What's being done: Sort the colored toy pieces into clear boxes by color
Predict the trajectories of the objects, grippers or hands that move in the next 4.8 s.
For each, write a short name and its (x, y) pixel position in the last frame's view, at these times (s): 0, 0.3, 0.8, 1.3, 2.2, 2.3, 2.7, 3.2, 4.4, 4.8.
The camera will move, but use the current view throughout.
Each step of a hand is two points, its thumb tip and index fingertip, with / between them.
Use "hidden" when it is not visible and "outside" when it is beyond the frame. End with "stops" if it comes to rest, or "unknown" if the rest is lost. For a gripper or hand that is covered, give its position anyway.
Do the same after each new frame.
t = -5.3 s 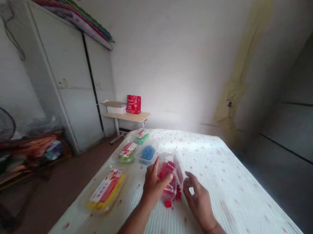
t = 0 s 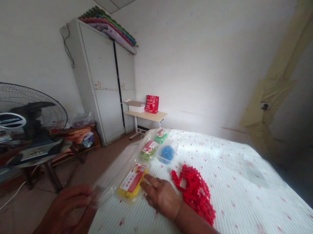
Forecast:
clear lid with red label: (113, 174) (114, 170) (132, 190) (134, 190) (139, 189) stops
clear plastic box for yellow pieces: (133, 182) (133, 181) (180, 186) (180, 186) (189, 188) (189, 189) (186, 188) (189, 184) (197, 175) (200, 177)
clear lid with red label: (134, 177) (134, 177) (182, 182) (183, 179) (193, 183) (193, 184) (194, 182) (201, 185) (212, 173) (213, 173)
bunch of yellow toy pieces: (133, 185) (133, 184) (177, 186) (177, 189) (185, 190) (185, 190) (183, 189) (188, 186) (200, 192) (198, 195)
left hand: (92, 200)/(85, 200) (93, 195)/(89, 195) (116, 208)/(116, 211) unknown
right hand: (147, 197)/(142, 184) (134, 204)/(133, 200) (198, 221)/(189, 207) (196, 214)/(191, 201) (208, 220)/(199, 208) (208, 220)/(199, 209) (212, 213)/(202, 200) (208, 201)/(206, 206) (214, 191)/(213, 194) (216, 190)/(217, 196)

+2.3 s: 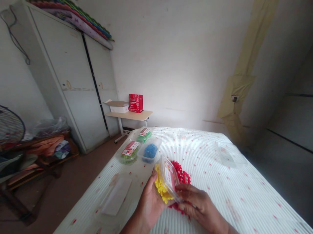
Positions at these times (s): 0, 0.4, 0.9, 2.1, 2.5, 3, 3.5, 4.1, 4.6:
clear plastic box for yellow pieces: (165, 183) (163, 183) (166, 179) (172, 169) (172, 170) (164, 169) (159, 168) (182, 157) (207, 151)
clear lid with red label: (170, 177) (171, 175) (179, 177) (189, 164) (190, 164) (185, 165) (184, 172) stops
bunch of yellow toy pieces: (163, 185) (162, 185) (167, 180) (177, 184) (175, 187) (159, 188) stops
left hand: (157, 173)/(166, 167) (157, 173)/(163, 167) (163, 172)/(159, 161) (174, 173)/(165, 151) (175, 180)/(167, 154) (149, 167)/(154, 156) (143, 166)/(155, 157) (154, 170)/(159, 159) (176, 193)/(184, 180)
right hand: (181, 209)/(174, 201) (186, 202)/(178, 191) (184, 191)/(183, 195) (191, 180)/(191, 182) (191, 179)/(193, 184) (195, 182)/(193, 180) (198, 187)/(189, 178) (195, 180)/(192, 176) (216, 162)/(210, 159)

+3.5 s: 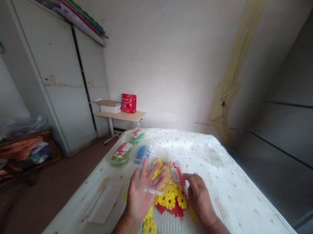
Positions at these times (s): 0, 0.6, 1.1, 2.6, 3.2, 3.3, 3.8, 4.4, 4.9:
clear plastic box for yellow pieces: (153, 170) (175, 159) (198, 152) (195, 153) stops
clear lid with red label: (177, 173) (178, 173) (178, 173) (172, 163) (103, 194) (101, 199) (105, 201) (106, 199) (102, 197)
left hand: (137, 169)/(148, 159) (148, 172)/(153, 161) (169, 194)/(177, 181) (160, 176)/(159, 169) (94, 183)/(100, 178) (92, 187)/(99, 184) (95, 195)/(93, 190) (108, 219)/(107, 194) (105, 218)/(105, 193)
right hand: (190, 187)/(182, 179) (188, 180)/(185, 177) (206, 163)/(202, 160) (179, 188)/(180, 189) (178, 187)/(178, 189) (177, 188)/(177, 192) (175, 190)/(176, 196) (174, 189)/(174, 194) (148, 168)/(145, 166)

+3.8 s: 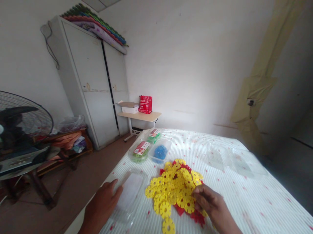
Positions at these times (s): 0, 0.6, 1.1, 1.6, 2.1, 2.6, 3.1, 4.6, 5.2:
clear plastic box for blue pieces: (160, 153) (160, 153) (160, 152) (163, 152) (175, 164) (176, 176) stops
plain clear plastic lid: (160, 150) (160, 150) (160, 149) (165, 148) (178, 160) (182, 173) (185, 172) (188, 172) (190, 171)
bunch of blue toy pieces: (160, 152) (160, 152) (160, 151) (163, 152) (175, 165) (175, 175) (176, 173) stops
left hand: (121, 185)/(119, 180) (131, 208)/(130, 185) (129, 206)/(129, 184) (135, 198)/(134, 179) (166, 165)/(171, 166) (173, 169)/(175, 167) (174, 170)/(176, 168) (174, 170)/(175, 167) (173, 169)/(172, 163)
right hand: (195, 193)/(196, 199) (194, 192)/(194, 197) (166, 167)/(163, 165) (171, 157)/(169, 156) (190, 175)/(188, 174) (193, 198)/(189, 194) (193, 199)/(196, 206) (196, 194)/(193, 189) (203, 188)/(197, 185)

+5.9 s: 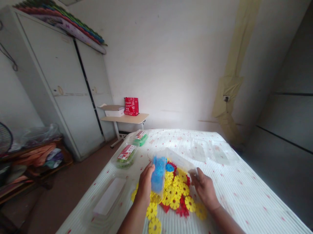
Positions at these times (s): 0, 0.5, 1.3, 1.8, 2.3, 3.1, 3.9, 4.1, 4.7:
clear plastic box for blue pieces: (158, 175) (168, 180) (153, 168) (152, 171) (143, 169) (145, 168) (151, 166) (167, 145) (190, 149)
plain clear plastic lid: (179, 162) (184, 162) (186, 165) (180, 165) (171, 179) stops
bunch of blue toy pieces: (159, 171) (167, 180) (167, 184) stops
left hand: (153, 166)/(154, 160) (165, 171)/(160, 158) (144, 167)/(145, 160) (140, 169)/(149, 161) (134, 170)/(145, 159) (135, 171)/(146, 161) (139, 170)/(147, 160) (146, 171)/(150, 162) (166, 203)/(174, 199)
right hand: (192, 175)/(192, 176) (195, 174)/(194, 175) (193, 174)/(193, 176) (192, 176)/(190, 175) (197, 173)/(189, 165) (202, 157)/(204, 157) (161, 187)/(158, 187) (176, 157)/(176, 161) (188, 154)/(187, 155)

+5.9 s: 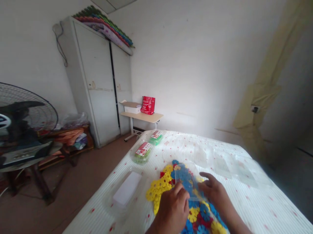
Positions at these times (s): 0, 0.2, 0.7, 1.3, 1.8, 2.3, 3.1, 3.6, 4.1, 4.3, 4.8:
plain clear plastic lid: (188, 184) (190, 182) (190, 182) (151, 162) (128, 188) (130, 188) (134, 190) stops
lidded box of light green pieces: (143, 152) (143, 152) (143, 152) (143, 152) (143, 152) (143, 152) (142, 152) (143, 152) (159, 159) (174, 174) (181, 180)
left hand: (182, 200)/(189, 200) (179, 193)/(184, 181) (178, 182)/(176, 184) (145, 183)/(143, 189) (116, 205)/(120, 209) (130, 204)/(132, 202) (139, 164)/(133, 145) (144, 160)/(138, 150) (151, 169)/(152, 150) (164, 184)/(164, 155) (184, 189)/(163, 159)
right hand: (199, 181)/(199, 175) (204, 179)/(204, 171) (202, 184)/(203, 181) (201, 186)/(199, 188) (197, 188)/(195, 190) (197, 189)/(195, 191) (199, 188)/(196, 190) (198, 188)/(195, 190) (193, 190)/(190, 177) (187, 190)/(183, 173) (199, 186)/(195, 179)

